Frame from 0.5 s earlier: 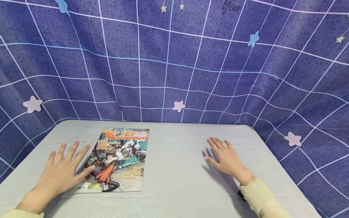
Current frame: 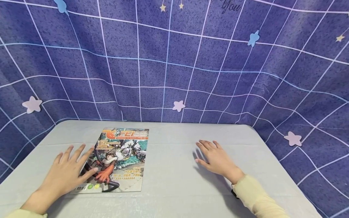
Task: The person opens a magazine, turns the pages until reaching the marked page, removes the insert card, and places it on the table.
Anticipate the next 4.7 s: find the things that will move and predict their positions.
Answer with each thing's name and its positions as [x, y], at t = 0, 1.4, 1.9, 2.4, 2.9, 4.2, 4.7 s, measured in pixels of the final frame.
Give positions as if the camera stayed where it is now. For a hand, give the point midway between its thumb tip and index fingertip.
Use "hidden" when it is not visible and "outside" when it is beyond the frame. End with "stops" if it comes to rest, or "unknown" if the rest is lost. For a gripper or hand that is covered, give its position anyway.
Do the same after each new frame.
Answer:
left hand: [92, 158] [102, 165] [104, 168] [103, 173] [105, 178] [105, 182] [105, 182]
right hand: [192, 151] [165, 160] [155, 165] [145, 171] [137, 179] [133, 184] [134, 184]

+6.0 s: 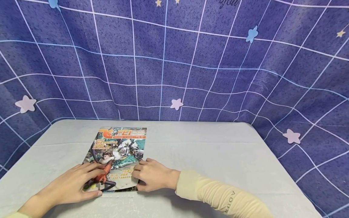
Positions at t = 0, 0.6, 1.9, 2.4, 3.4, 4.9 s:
left hand: [102, 182] [103, 181] [100, 177] [97, 173] [87, 161] [79, 157]
right hand: [132, 182] [130, 177] [130, 167] [133, 162] [134, 174] [135, 176]

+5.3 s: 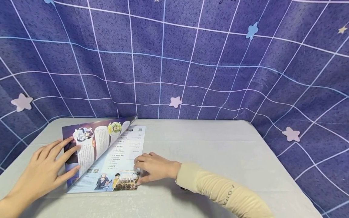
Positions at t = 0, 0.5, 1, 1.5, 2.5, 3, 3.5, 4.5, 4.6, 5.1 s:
illustrated magazine: [106, 156] [104, 156] [100, 155] [97, 154] [90, 155] stops
left hand: [75, 158] [73, 157] [72, 158] [71, 159] [69, 160] [71, 167] [73, 170] [78, 178] [78, 179] [79, 183]
right hand: [132, 177] [130, 178] [129, 181] [128, 182] [128, 183] [130, 183] [130, 183] [129, 174] [128, 173] [128, 170]

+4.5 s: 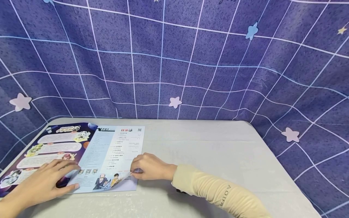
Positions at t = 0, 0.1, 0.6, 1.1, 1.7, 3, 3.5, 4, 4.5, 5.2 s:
left hand: [76, 178] [77, 180] [78, 183] [78, 183] [78, 183] [79, 182] [78, 180] [76, 178] [74, 175] [69, 170]
right hand: [128, 174] [127, 173] [127, 170] [127, 175] [125, 181] [124, 167] [125, 163] [125, 157] [125, 159] [125, 171]

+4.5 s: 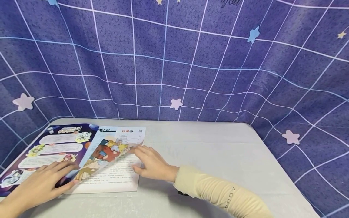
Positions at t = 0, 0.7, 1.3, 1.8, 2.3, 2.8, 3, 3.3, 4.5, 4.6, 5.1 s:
left hand: [75, 176] [71, 170] [73, 167] [74, 168] [75, 170] stops
right hand: [127, 160] [126, 172] [128, 176] [128, 178] [128, 179] [128, 181] [128, 182] stops

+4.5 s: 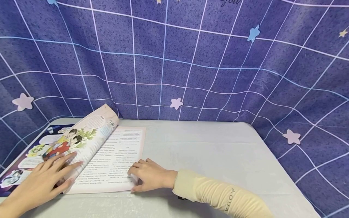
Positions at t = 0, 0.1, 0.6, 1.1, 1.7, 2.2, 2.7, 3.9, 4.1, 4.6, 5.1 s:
left hand: [76, 172] [76, 172] [76, 171] [73, 172] [73, 176] [75, 178] [76, 182] [77, 182] [77, 182] [77, 180] [75, 179]
right hand: [126, 184] [126, 184] [128, 184] [130, 184] [130, 181] [129, 177] [128, 172] [125, 165] [125, 165] [126, 161] [127, 158]

